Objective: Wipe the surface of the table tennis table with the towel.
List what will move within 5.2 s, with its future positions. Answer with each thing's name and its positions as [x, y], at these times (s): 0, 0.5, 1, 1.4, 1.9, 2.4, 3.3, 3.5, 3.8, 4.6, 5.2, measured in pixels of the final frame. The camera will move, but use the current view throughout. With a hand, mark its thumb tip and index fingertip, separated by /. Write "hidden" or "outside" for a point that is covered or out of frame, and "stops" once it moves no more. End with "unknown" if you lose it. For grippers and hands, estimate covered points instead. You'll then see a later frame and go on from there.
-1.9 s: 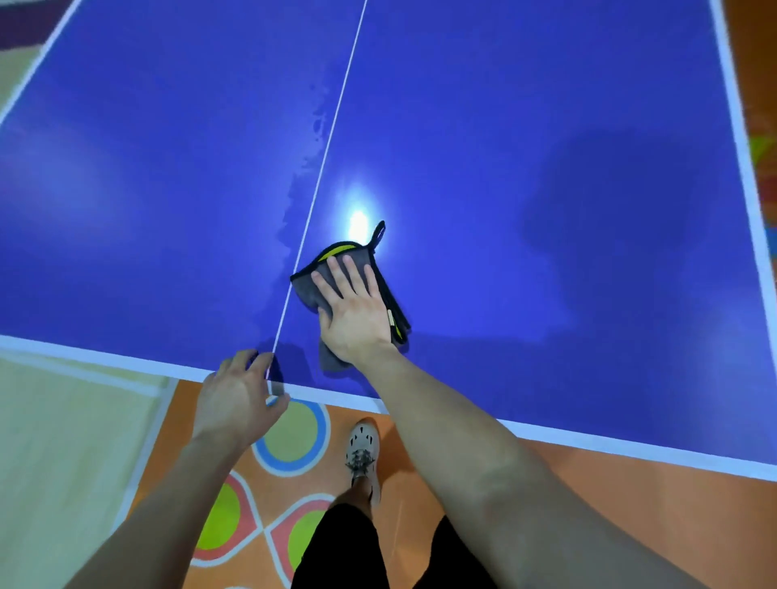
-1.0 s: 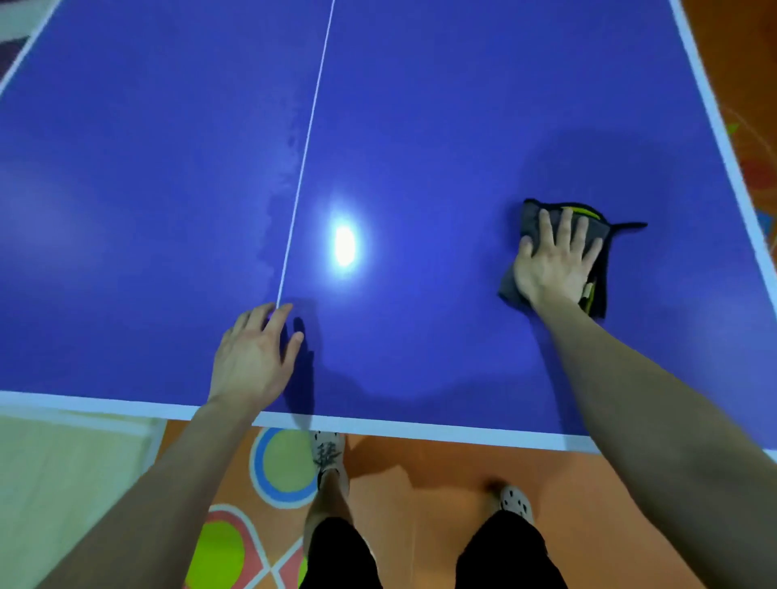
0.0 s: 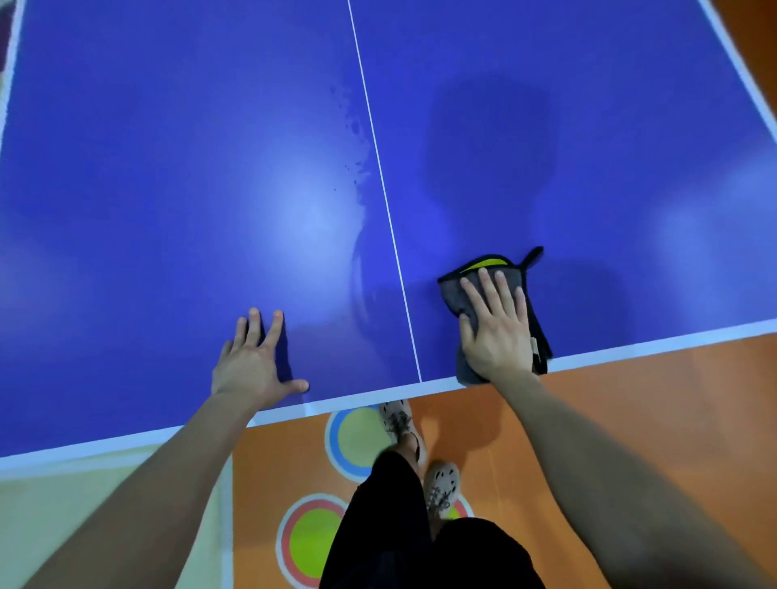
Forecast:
gray and yellow towel: [495, 317] [492, 327] [294, 385] [409, 342] [329, 366] [239, 380] [351, 357] [237, 373] [152, 384] [227, 349] [160, 389]
left hand: [315, 382]/[274, 303] [310, 381]/[281, 307] [217, 324]/[234, 280] [221, 324]/[234, 282] [214, 316]/[232, 282] [214, 312]/[233, 281] [210, 310]/[234, 285] [172, 309]/[195, 290] [57, 324]/[76, 295] [54, 314]/[74, 290] [46, 318]/[73, 295]
right hand: [465, 314]/[472, 277] [472, 304]/[502, 285] [273, 374]/[297, 338] [401, 312]/[438, 302] [308, 341]/[339, 317] [188, 378]/[217, 336] [325, 333]/[355, 307] [202, 351]/[236, 322] [118, 386]/[131, 347] [201, 314]/[245, 299] [144, 353]/[187, 340]

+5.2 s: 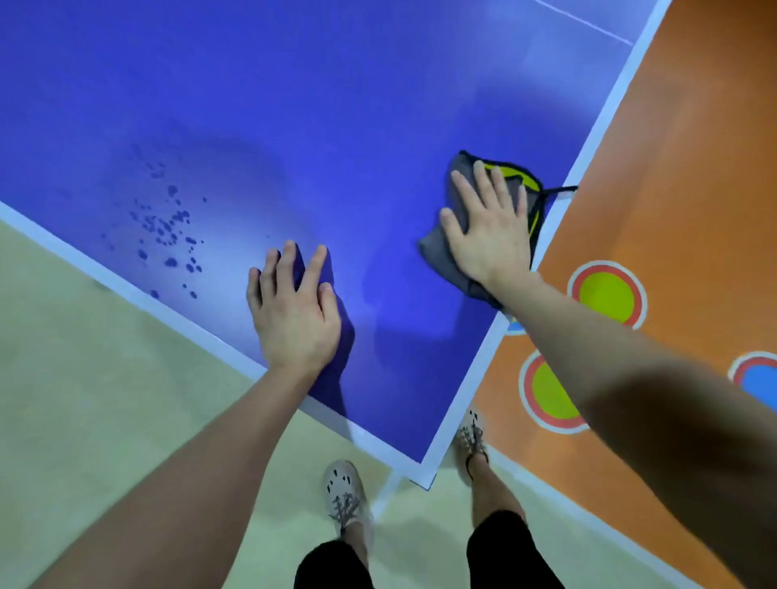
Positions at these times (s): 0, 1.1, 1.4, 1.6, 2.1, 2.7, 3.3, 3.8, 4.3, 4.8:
gray and yellow towel: [486, 227] [393, 402] [454, 322] [339, 388] [337, 317] [527, 52] [469, 62] [441, 116] [473, 64] [482, 52]
left hand: [322, 281]/[316, 247] [266, 363]/[276, 278] [265, 362]/[272, 278] [269, 359]/[270, 272] [233, 350]/[238, 281] [318, 215]/[260, 175] [317, 217]/[261, 178] [318, 217]/[261, 179] [314, 221]/[260, 176] [333, 131]/[297, 123]
right hand: [446, 210]/[459, 174] [346, 393]/[359, 344] [399, 311]/[423, 266] [290, 417]/[277, 361] [302, 350]/[273, 308] [490, 57]/[488, 24] [428, 51]/[438, 21] [389, 139]/[398, 86] [419, 63]/[435, 34] [444, 56]/[440, 21]

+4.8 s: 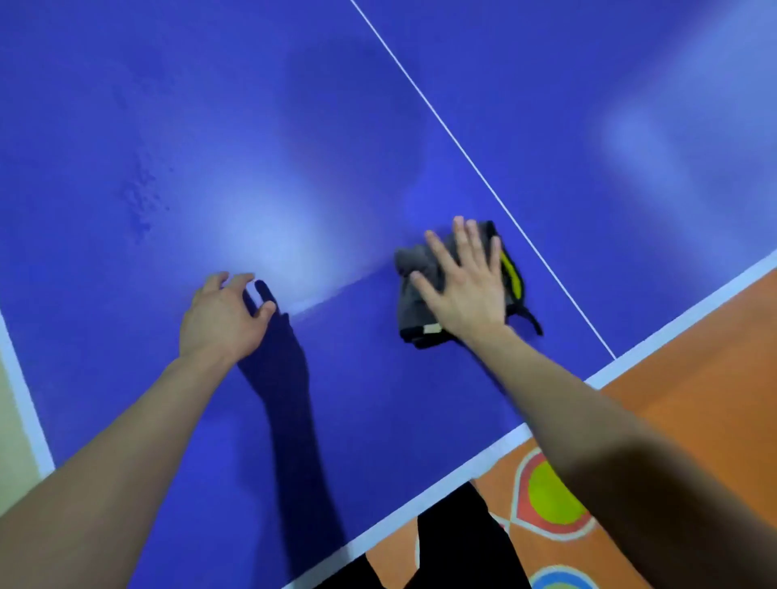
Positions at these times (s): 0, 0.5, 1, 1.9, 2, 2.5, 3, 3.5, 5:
gray and yellow towel: [459, 284] [371, 283] [528, 351] [542, 388] [542, 386] [446, 265] [389, 231] [471, 434] [381, 452]
left hand: [269, 304]/[247, 276] [309, 289]/[315, 241] [324, 291]/[323, 237] [306, 314]/[324, 231] [306, 313]/[322, 231] [305, 312]/[323, 231] [302, 314]/[321, 237] [305, 315]/[323, 234] [186, 372]/[205, 253]
right hand: [416, 273]/[436, 233] [322, 279]/[336, 234] [487, 321]/[539, 297] [506, 356]/[563, 337] [510, 351]/[571, 344] [409, 249]/[459, 225] [341, 216]/[393, 189] [434, 403]/[493, 388] [331, 442]/[379, 404]

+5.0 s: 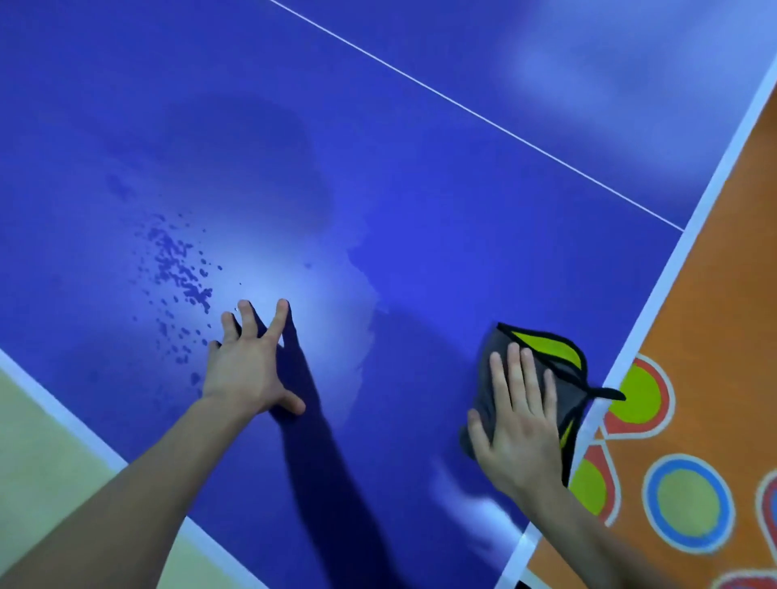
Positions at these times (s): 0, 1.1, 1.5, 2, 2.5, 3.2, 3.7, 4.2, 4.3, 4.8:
gray and yellow towel: [528, 398] [380, 367] [492, 533] [337, 441] outside outside [300, 519] [236, 431] [208, 471] [310, 346]
left hand: [312, 410]/[280, 291] [306, 424]/[281, 298] [264, 507]/[287, 370] [262, 510]/[290, 373] [258, 524]/[292, 376] [205, 510]/[271, 409] [129, 450]/[180, 337] [117, 426]/[164, 324] [116, 428]/[163, 324] [122, 425]/[167, 325]
right hand: [476, 413]/[501, 359] [328, 375]/[357, 320] [449, 523]/[484, 472] [283, 450]/[320, 392] [369, 566]/[428, 543] outside [253, 511]/[281, 462] [183, 427]/[220, 381] [154, 479]/[181, 428] [258, 328]/[310, 300]

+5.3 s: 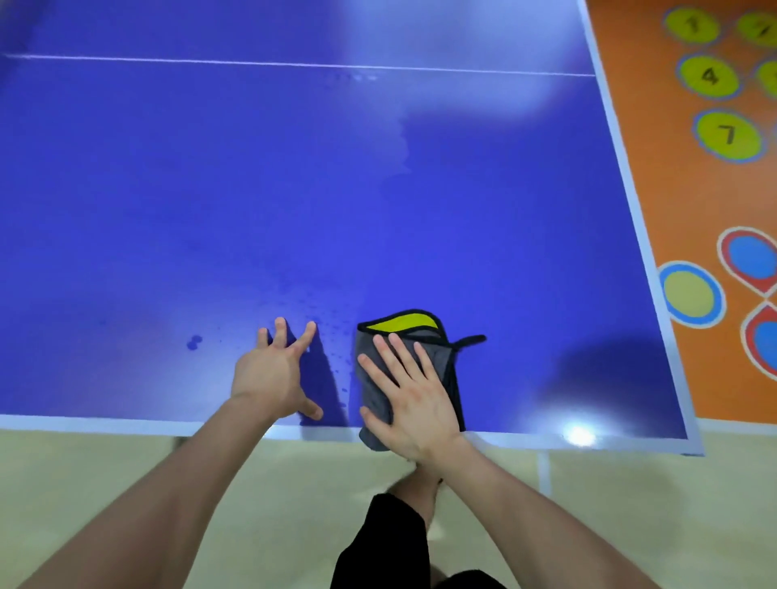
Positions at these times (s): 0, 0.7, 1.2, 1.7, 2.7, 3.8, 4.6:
gray and yellow towel: [409, 376] [401, 154] [412, 80] [410, 114] [371, 90] [362, 77] [316, 129]
left hand: [331, 413]/[314, 314] [302, 192]/[292, 103] [304, 194]/[312, 113] [305, 192]/[312, 111] [306, 192]/[310, 111] [302, 194]/[311, 116] [278, 195]/[255, 127]
right hand: [365, 403]/[366, 351] [366, 165]/[374, 129] [379, 83]/[399, 58] [379, 125]/[378, 98] [337, 85]/[360, 78] [337, 81]/[347, 68] [283, 134]/[294, 122]

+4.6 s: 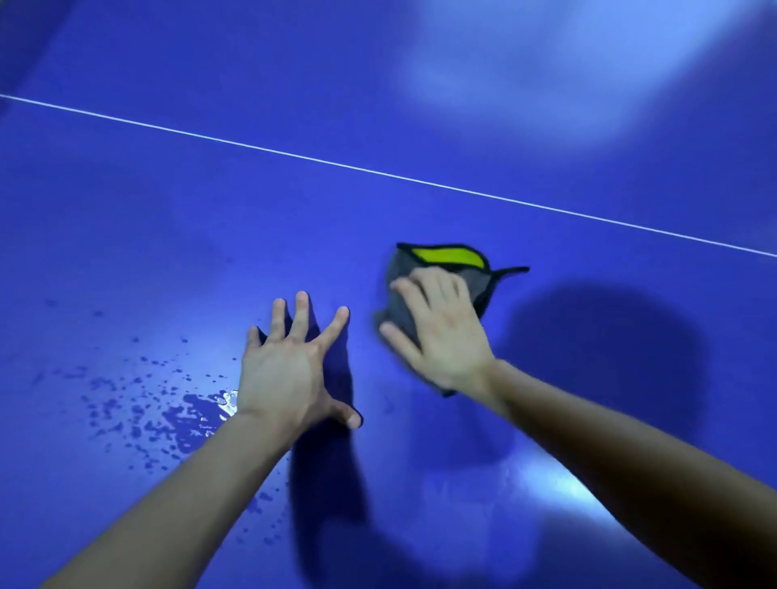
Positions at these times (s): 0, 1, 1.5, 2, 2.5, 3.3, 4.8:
gray and yellow towel: [437, 310] [439, 236] [515, 336] [516, 551] outside outside [486, 536]
left hand: [371, 423]/[348, 295] [373, 427]/[353, 298] [361, 446]/[353, 303] [341, 500]/[336, 413] outside outside outside
right hand: [389, 313]/[403, 284] [405, 234]/[414, 210] [482, 327]/[493, 301] [472, 538]/[486, 505] outside outside [448, 504]/[472, 475]

